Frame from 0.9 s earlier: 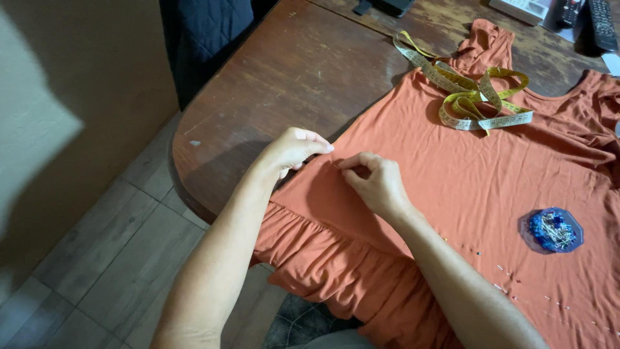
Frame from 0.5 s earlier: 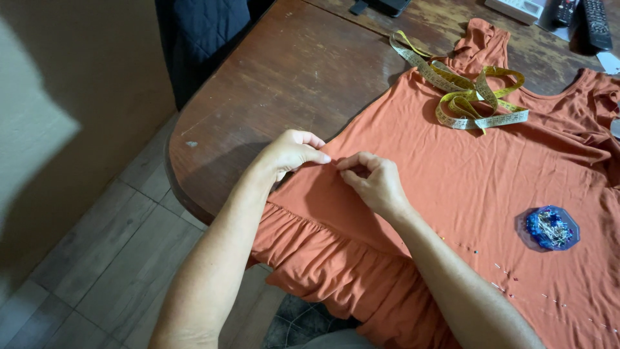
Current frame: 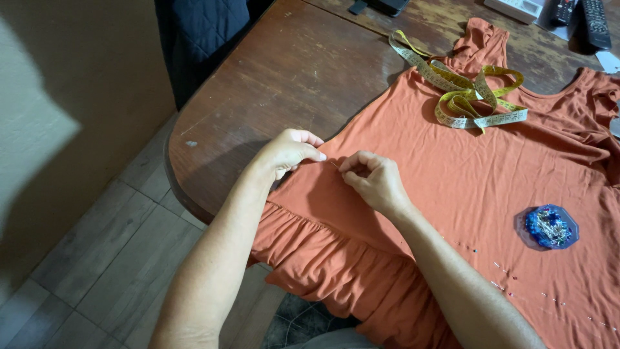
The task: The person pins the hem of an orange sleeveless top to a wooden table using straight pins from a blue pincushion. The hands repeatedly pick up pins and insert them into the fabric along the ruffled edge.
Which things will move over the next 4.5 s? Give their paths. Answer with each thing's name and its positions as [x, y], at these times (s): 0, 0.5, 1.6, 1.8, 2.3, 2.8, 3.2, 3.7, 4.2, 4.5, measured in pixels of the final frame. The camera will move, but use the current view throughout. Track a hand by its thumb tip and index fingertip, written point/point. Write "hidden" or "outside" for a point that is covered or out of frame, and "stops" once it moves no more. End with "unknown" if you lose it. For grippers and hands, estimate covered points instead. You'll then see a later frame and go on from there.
left hand: [323, 160]/[324, 147] [324, 159]/[325, 147] [318, 155]/[314, 143] [316, 154]/[310, 141] [314, 154]/[310, 141] [312, 155]/[310, 142] [314, 163]/[303, 149] [344, 185]/[342, 154] [360, 216]/[353, 167] [381, 219]/[375, 162]
right hand: [346, 178]/[342, 169] [342, 176]/[338, 166] [337, 176]/[335, 166] [339, 175]/[337, 166] [336, 173]/[335, 162] [334, 168]/[334, 158] [351, 172]/[337, 155] [372, 246]/[385, 201] [380, 275]/[407, 222] [439, 300]/[480, 254]

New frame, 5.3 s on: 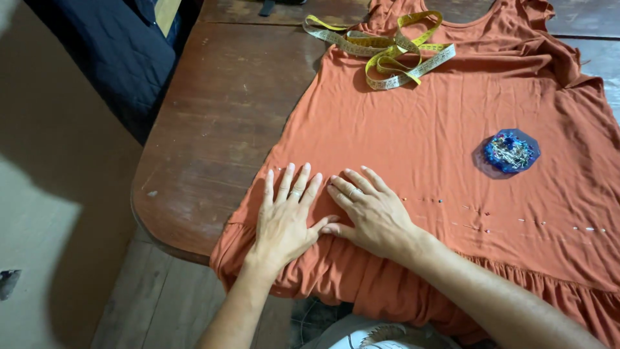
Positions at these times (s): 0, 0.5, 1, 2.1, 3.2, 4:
left hand: [329, 222]/[320, 176] [328, 226]/[320, 176] [344, 225]/[328, 172] [353, 235]/[337, 180] [359, 233]/[335, 178] [398, 252]/[388, 184]
right hand: [325, 233]/[328, 188] [322, 232]/[335, 190] [417, 257]/[432, 201] outside outside [516, 237]/[514, 236]

